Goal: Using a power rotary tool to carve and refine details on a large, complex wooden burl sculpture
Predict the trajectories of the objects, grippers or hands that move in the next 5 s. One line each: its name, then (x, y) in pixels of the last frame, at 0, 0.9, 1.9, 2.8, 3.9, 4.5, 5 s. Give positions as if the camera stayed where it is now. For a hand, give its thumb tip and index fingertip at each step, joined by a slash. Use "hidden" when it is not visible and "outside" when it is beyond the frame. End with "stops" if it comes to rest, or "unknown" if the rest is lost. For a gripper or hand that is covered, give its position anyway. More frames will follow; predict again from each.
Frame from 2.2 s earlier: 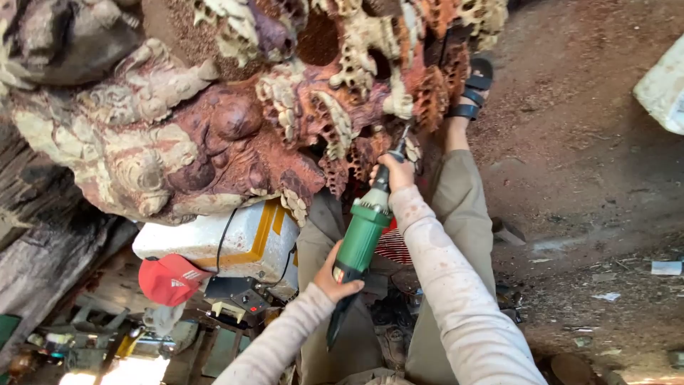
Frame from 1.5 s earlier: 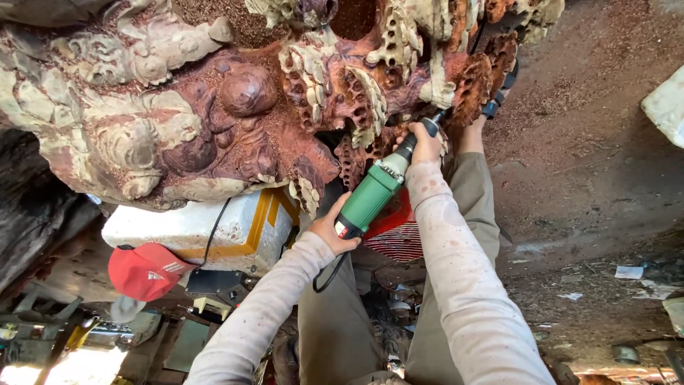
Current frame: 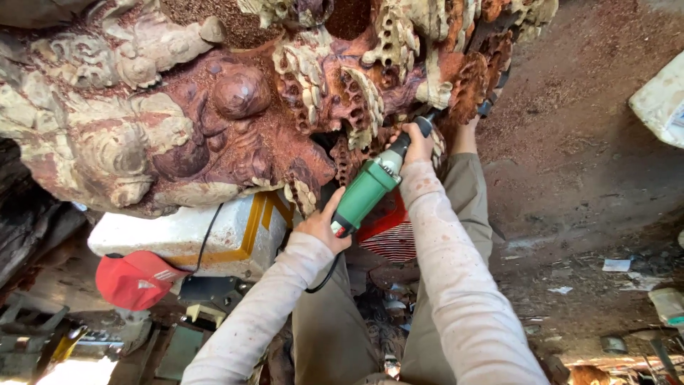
green corded rotary tool: (372, 186) (375, 177) (373, 176) (376, 175) (376, 181) (387, 199) (474, 294)
left hand: (352, 238)/(342, 189) (345, 224)/(343, 182) (346, 226)/(342, 179) (342, 223)/(346, 175) (351, 232)/(347, 183) (360, 260)/(353, 207) (373, 364)/(373, 299)
right hand: (406, 124)/(409, 126) (412, 120)/(414, 116) (411, 121)/(414, 117) (423, 125)/(415, 128) (413, 126)/(416, 129) (425, 131)/(428, 115) (631, 233)/(625, 211)

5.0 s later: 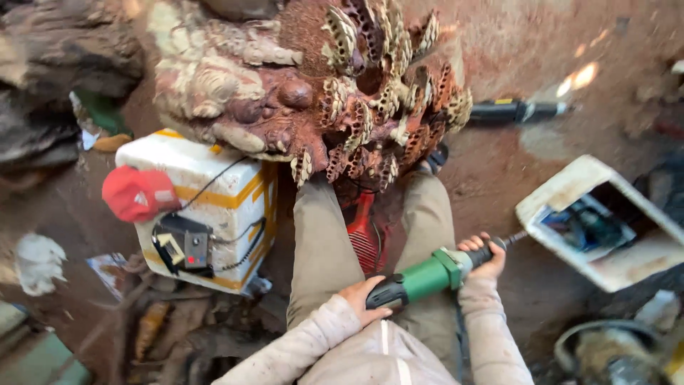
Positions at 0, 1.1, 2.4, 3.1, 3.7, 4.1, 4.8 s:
green corded rotary tool: (432, 276) (506, 316) (536, 350) outside outside outside (330, 293)
left hand: (385, 314)/(383, 279) (422, 337)/(421, 311) (439, 367)/(438, 343) outside outside outside (345, 325)/(346, 310)
right hand: (491, 245)/(488, 237) (594, 286)/(580, 285) (657, 319)/(647, 313) outside outside outside (297, 250)/(298, 243)

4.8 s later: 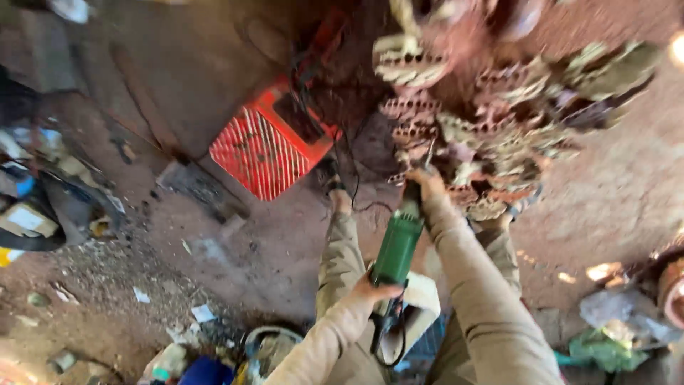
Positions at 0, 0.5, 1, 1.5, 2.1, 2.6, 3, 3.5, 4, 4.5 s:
green corded rotary tool: (399, 246) (410, 229) (415, 222) (414, 221) (415, 219) (414, 218) (416, 219) (421, 215) (413, 233) (404, 228)
left hand: (397, 295)/(400, 280) (425, 269)/(409, 257) (430, 255)/(417, 247) (427, 258)/(412, 246) (430, 255)/(417, 245) (430, 256)/(416, 243) (433, 257)/(415, 242) (442, 253)/(425, 239) (426, 276)/(407, 256) (417, 267)/(405, 252)
right hand: (411, 174)/(415, 168) (399, 157)/(410, 153) (396, 150)/(404, 154) (404, 146)/(409, 144) (395, 149)/(403, 150) (400, 145)/(405, 149) (405, 145)/(411, 146) (404, 141)/(408, 147) (402, 158)/(407, 148) (400, 154)/(412, 147)

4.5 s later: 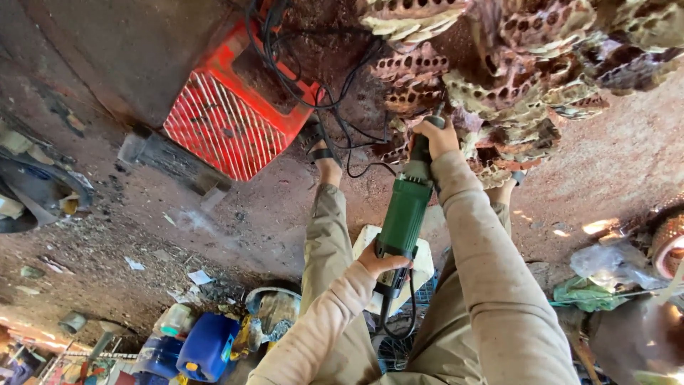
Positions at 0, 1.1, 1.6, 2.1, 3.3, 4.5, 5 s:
green corded rotary tool: (405, 214) (407, 211) (407, 213) (408, 213) (404, 260) (578, 367) (505, 354)
left hand: (416, 259)/(403, 239) (412, 255)/(401, 237) (408, 259)/(397, 238) (419, 258)/(408, 239) (400, 311)/(400, 281) outside/(522, 361) outside/(493, 372)
right hand: (407, 127)/(421, 118) (400, 119)/(420, 112) (403, 120)/(423, 109) (402, 124)/(424, 109) (428, 179)/(430, 163) (636, 255)/(624, 246) (528, 250)/(518, 249)

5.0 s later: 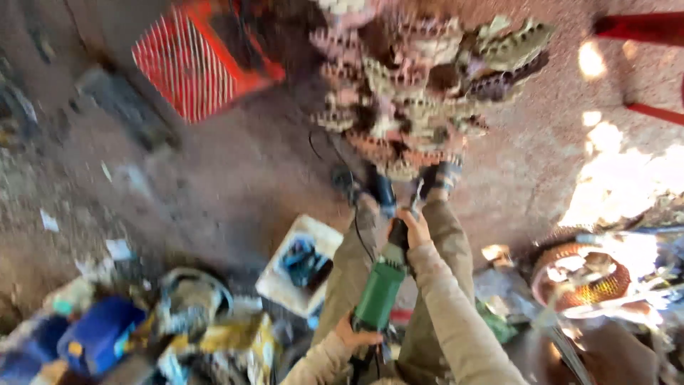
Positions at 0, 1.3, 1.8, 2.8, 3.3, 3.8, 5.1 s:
green corded rotary tool: (381, 293) (389, 229) (387, 213) (386, 204) (382, 199) (382, 200) (385, 204)
left hand: (377, 340)/(374, 315) (409, 262)/(392, 253) (395, 244)/(394, 237) (400, 238)/(385, 230) (384, 233)/(375, 224) (384, 235)/(375, 225) (393, 239)/(379, 227)
right hand: (403, 213)/(398, 214) (378, 168)/(386, 165) (380, 152)/(388, 151) (381, 145)/(385, 147) (387, 141)/(387, 142) stops

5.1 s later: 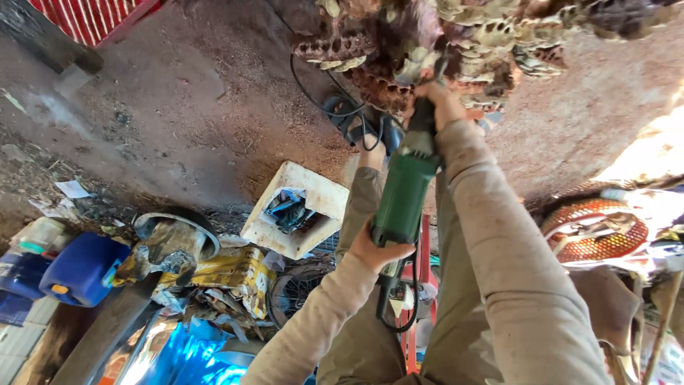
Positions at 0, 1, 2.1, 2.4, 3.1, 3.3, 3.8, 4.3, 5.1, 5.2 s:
green corded rotary tool: (405, 192) (403, 168) (407, 171) (406, 175) (413, 282) (435, 310) (446, 333) (471, 290) (394, 259) (386, 252)
left hand: (415, 251)/(391, 219) (411, 231)/(385, 157) (402, 227)/(376, 163) (414, 232)/(384, 173) (403, 330)/(392, 282) (402, 300)/(446, 311) (457, 298)/(439, 267) (412, 330)/(425, 330) (415, 320)/(410, 290) (412, 311)/(408, 283)
right hand: (417, 91)/(419, 92) (457, 71)/(457, 76) (450, 66)/(444, 77) (428, 65)/(426, 79) (446, 184)/(443, 171) (475, 205)/(464, 192) (481, 236)/(458, 227) (480, 197)/(465, 194) (361, 171)/(362, 167) (348, 165)/(349, 158)

